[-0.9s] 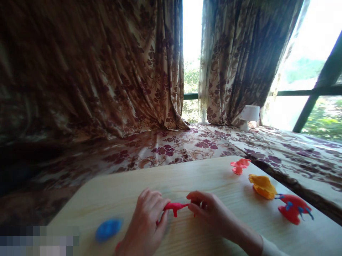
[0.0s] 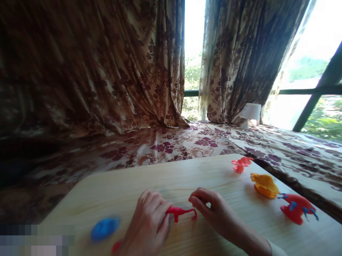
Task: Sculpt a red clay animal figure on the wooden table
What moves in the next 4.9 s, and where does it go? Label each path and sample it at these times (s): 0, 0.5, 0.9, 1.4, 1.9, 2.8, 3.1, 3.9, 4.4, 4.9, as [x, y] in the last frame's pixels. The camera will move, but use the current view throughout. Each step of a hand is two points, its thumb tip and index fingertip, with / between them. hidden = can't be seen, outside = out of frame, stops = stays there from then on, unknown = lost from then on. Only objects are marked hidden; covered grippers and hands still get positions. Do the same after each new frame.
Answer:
red clay animal figure: [171, 210] [176, 218] [177, 214] [178, 214] [166, 216] [167, 216] [167, 216] [170, 210] [159, 194] [156, 196]
left hand: [165, 212]/[174, 209] [175, 216]/[182, 215] [173, 217]/[180, 222] [173, 212]/[179, 210] [177, 217]/[179, 226] [168, 206]/[168, 216] [168, 206]/[172, 207] [171, 211]/[177, 208] [159, 196]/[164, 194] [158, 196]/[163, 196]
right hand: [190, 198]/[192, 209] [182, 212]/[188, 227] [182, 215]/[189, 227] [187, 202]/[193, 216] [182, 214]/[192, 226] [186, 205]/[194, 216] [192, 202]/[192, 208] [185, 207]/[183, 212] [192, 198]/[183, 200] [189, 209]/[182, 215]

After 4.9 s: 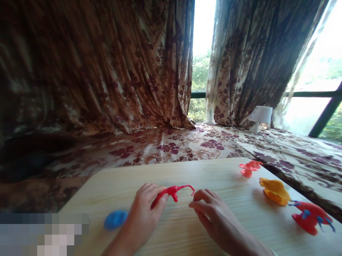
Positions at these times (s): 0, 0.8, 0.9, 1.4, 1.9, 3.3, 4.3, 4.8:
red clay animal figure: [166, 192] [171, 199] [171, 199] [172, 202] [178, 209] [168, 218] stops
left hand: [166, 193]/[171, 194] [171, 201]/[176, 202] [172, 201]/[177, 201] [172, 204]/[177, 204] [173, 210]/[180, 211] unknown
right hand: [195, 209]/[188, 214] [200, 192]/[194, 194] [198, 196]/[193, 203] [196, 202]/[202, 222] [202, 196]/[196, 195] [197, 224]/[192, 231] [200, 223]/[192, 227] [187, 212]/[179, 209]

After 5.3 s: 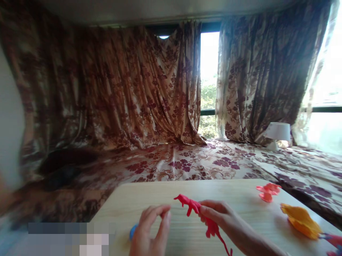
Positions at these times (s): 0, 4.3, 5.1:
red clay animal figure: [199, 209] [204, 224] [203, 227]
right hand: [198, 207]/[197, 218] [214, 222]/[210, 219] [212, 219]/[210, 214]

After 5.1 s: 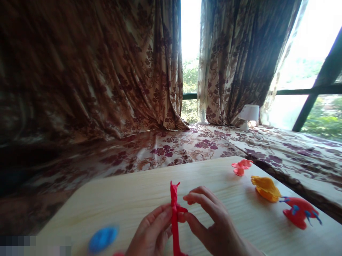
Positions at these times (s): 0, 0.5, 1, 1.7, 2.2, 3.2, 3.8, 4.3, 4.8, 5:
red clay animal figure: [175, 223] [175, 228] [176, 230] [179, 229] [180, 228] [177, 221] [183, 202] [182, 206] [183, 203] [188, 203]
left hand: [174, 208]/[178, 205] [176, 210]/[181, 208] [178, 212]/[181, 211] [179, 212]/[180, 206] [180, 212]/[182, 203] [172, 207]/[176, 202] [176, 207]/[179, 208] [175, 209]/[178, 213] [170, 206]/[174, 213] [163, 201]/[167, 207]
right hand: [186, 211]/[183, 206] [184, 214]/[179, 213] [184, 215]/[181, 215] [187, 212]/[183, 212] [185, 210]/[184, 216] [177, 217]/[171, 228] [185, 209]/[185, 211] [184, 211]/[178, 205] [185, 207]/[176, 201] [185, 199]/[178, 198]

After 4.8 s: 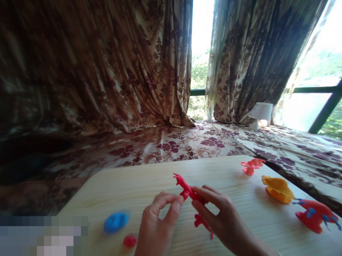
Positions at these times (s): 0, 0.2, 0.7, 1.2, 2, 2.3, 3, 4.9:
red clay animal figure: [192, 196] [198, 197] [195, 192] [189, 199] [188, 199] [187, 200] [186, 201] [192, 208]
left hand: [180, 197]/[184, 204] [173, 192]/[177, 199] [177, 195]/[181, 200] [188, 207]/[188, 194] [182, 200]/[189, 210] [182, 200]/[185, 210] [182, 202]/[187, 203] [179, 201]/[186, 214]
right hand: [194, 200]/[186, 193] [195, 192]/[187, 191] [196, 196]/[189, 190] [194, 205]/[186, 201] [191, 208]/[183, 202] [191, 208]/[183, 203] [191, 208]/[187, 210] unknown

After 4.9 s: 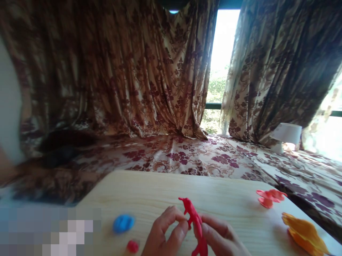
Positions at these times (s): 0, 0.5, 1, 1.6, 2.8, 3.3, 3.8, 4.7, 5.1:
red clay animal figure: [197, 226] [199, 218] [201, 210] [193, 216] [192, 217] [190, 216] [196, 217] [193, 221] [193, 222]

